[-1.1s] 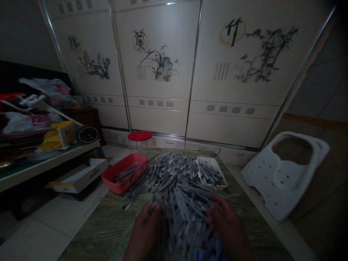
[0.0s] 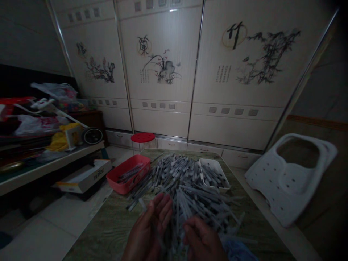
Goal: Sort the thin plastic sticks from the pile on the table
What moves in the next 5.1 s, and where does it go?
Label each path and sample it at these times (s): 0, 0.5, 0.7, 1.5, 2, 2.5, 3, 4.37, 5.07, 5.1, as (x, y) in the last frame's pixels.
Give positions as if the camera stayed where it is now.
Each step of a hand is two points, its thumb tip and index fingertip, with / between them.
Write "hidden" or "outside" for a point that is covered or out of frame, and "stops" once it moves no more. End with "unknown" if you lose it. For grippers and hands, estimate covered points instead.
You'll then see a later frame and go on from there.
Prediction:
thin translucent gray plastic stick: (158, 231) (170, 226) (174, 222) (173, 221) (171, 222) (155, 211) (148, 208) (176, 220) (170, 222) (170, 222)
left hand: (157, 203)/(162, 196) (165, 208)/(170, 204) (174, 216)/(176, 214) (172, 212)/(174, 218) (171, 212)/(175, 222) (165, 208)/(164, 224) (160, 205)/(161, 212) (176, 215)/(175, 209) (169, 211)/(172, 217) (169, 211)/(172, 217)
right hand: (183, 223)/(182, 235) (181, 229)/(177, 249) (187, 220)/(183, 241) (187, 221)/(182, 240) (181, 229)/(181, 239) (206, 213)/(205, 203) (190, 234)/(189, 240) (196, 216)/(191, 239) (187, 227)/(184, 248) (185, 230)/(184, 250)

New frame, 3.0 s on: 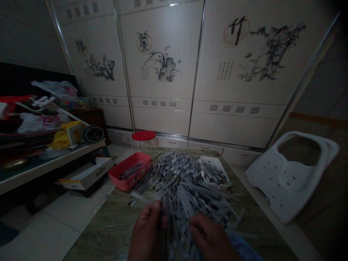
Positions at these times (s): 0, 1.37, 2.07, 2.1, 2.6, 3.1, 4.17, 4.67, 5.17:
thin translucent gray plastic stick: (149, 203) (177, 215) (171, 216) (171, 216) (171, 215) (152, 209) hidden hidden hidden
left hand: (161, 201)/(162, 207) (177, 210)/(176, 205) (170, 206)/(173, 212) (170, 206)/(173, 212) (167, 206)/(171, 205) (153, 198)/(154, 208) (135, 203)/(135, 197) (133, 208)/(134, 209) (138, 208)/(139, 213)
right hand: (191, 228)/(189, 235) (197, 211)/(191, 233) (188, 222)/(184, 242) (186, 224)/(185, 243) (187, 220)/(182, 243) (201, 218)/(197, 224) (223, 207)/(218, 201) (220, 207)/(217, 204) (218, 208)/(214, 207)

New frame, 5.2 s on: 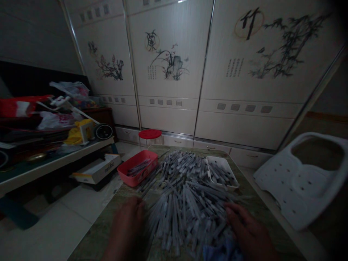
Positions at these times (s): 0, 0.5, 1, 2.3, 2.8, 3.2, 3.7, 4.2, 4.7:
thin translucent gray plastic stick: hidden (196, 216) (194, 214) (194, 219) (195, 215) (193, 216) (177, 206) (176, 207) (174, 206)
left hand: (146, 203)/(146, 209) (178, 220)/(176, 229) (174, 209)/(173, 219) (176, 209)/(173, 222) (178, 212)/(178, 221) unknown
right hand: (226, 209)/(222, 207) (220, 206)/(215, 226) (220, 210)/(218, 232) (219, 218)/(218, 235) (220, 210)/(217, 228) (218, 215)/(216, 235) (200, 216)/(192, 235) (199, 217)/(188, 240) (196, 221)/(187, 240)

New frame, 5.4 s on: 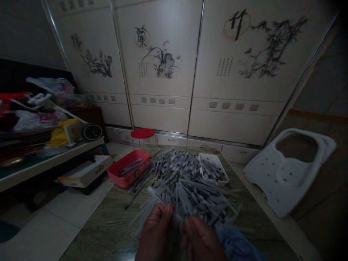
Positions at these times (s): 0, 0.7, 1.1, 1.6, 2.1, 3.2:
thin translucent gray plastic stick: (166, 205) (164, 205) (163, 205) (157, 203) (172, 208) (143, 197)
left hand: (170, 205)/(170, 218) (170, 205)/(168, 218) (169, 205)/(167, 217) (163, 202)/(161, 217) (175, 209)/(173, 211) (149, 196)/(152, 199)
right hand: (187, 218)/(180, 238) (186, 217)/(182, 234) (183, 219)/(181, 228) (190, 215)/(191, 220) (186, 216)/(184, 212) (208, 211)/(209, 221)

